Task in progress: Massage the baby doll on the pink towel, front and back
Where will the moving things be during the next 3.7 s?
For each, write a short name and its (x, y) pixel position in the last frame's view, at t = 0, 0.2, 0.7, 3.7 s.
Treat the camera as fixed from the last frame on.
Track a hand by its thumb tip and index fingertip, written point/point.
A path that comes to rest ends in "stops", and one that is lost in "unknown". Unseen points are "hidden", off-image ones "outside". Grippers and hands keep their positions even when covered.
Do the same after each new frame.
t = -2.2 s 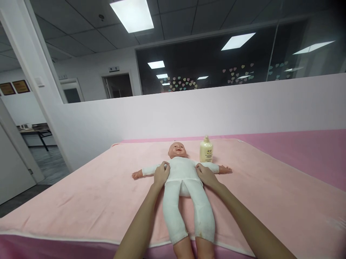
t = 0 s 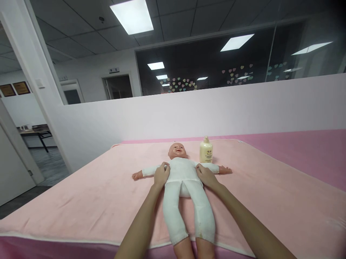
left hand: (167, 166)/(169, 166) (167, 166)/(169, 166) (168, 166)/(170, 166) (154, 163)/(152, 163)
right hand: (198, 169)/(196, 171) (198, 169)/(196, 171) (198, 169)/(196, 171) (220, 163)/(221, 159)

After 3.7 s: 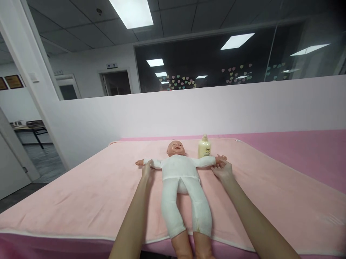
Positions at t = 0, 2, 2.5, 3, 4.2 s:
left hand: (152, 161)/(151, 160) (175, 218)/(179, 196) (162, 192)/(166, 175) (167, 228)/(167, 201) (170, 232)/(168, 209)
right hand: (217, 161)/(219, 157) (196, 158)/(198, 151) (191, 164)/(185, 156) (205, 160)/(214, 156) (205, 160)/(212, 153)

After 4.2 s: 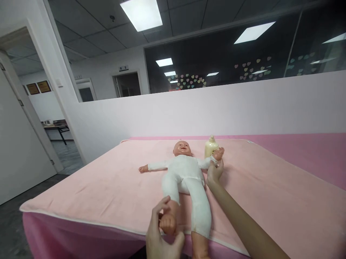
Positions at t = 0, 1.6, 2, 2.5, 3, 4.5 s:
left hand: (172, 227)/(171, 206) (174, 225)/(168, 208) (177, 189)/(176, 179) (177, 186)/(178, 176) (177, 231)/(171, 208) (176, 221)/(170, 207)
right hand: (212, 161)/(220, 154) (205, 159)/(209, 151) (199, 163)/(198, 153) (196, 166)/(190, 159) (214, 160)/(216, 155) (212, 159)/(217, 158)

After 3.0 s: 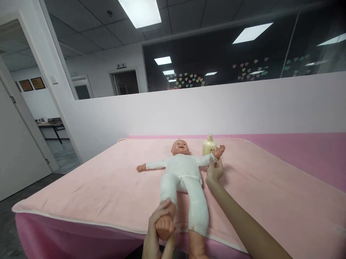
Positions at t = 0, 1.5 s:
left hand: (174, 231)/(168, 207) (173, 220)/(167, 207)

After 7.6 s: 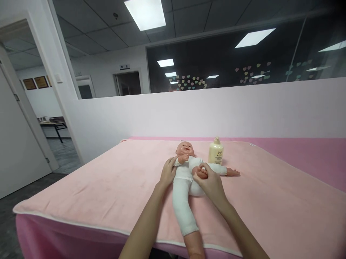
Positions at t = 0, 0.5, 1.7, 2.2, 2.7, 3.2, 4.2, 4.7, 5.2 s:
left hand: (176, 166)/(180, 156) (167, 164)/(166, 155) (172, 167)/(176, 156) unknown
right hand: (197, 173)/(199, 172) (222, 220)/(225, 216) (197, 176)/(204, 179) unknown

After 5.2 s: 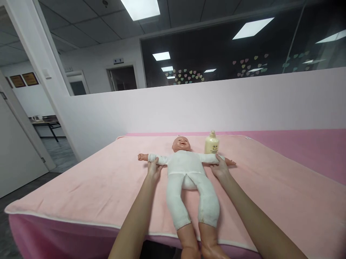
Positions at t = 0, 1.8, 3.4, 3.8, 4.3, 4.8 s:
left hand: (159, 157)/(155, 156) (150, 159)/(143, 159) (143, 157)/(143, 155) stops
right hand: (215, 155)/(214, 153) (227, 157)/(229, 158) (221, 156)/(225, 159) (222, 156)/(224, 159) (220, 154)/(222, 158) (217, 156)/(223, 159)

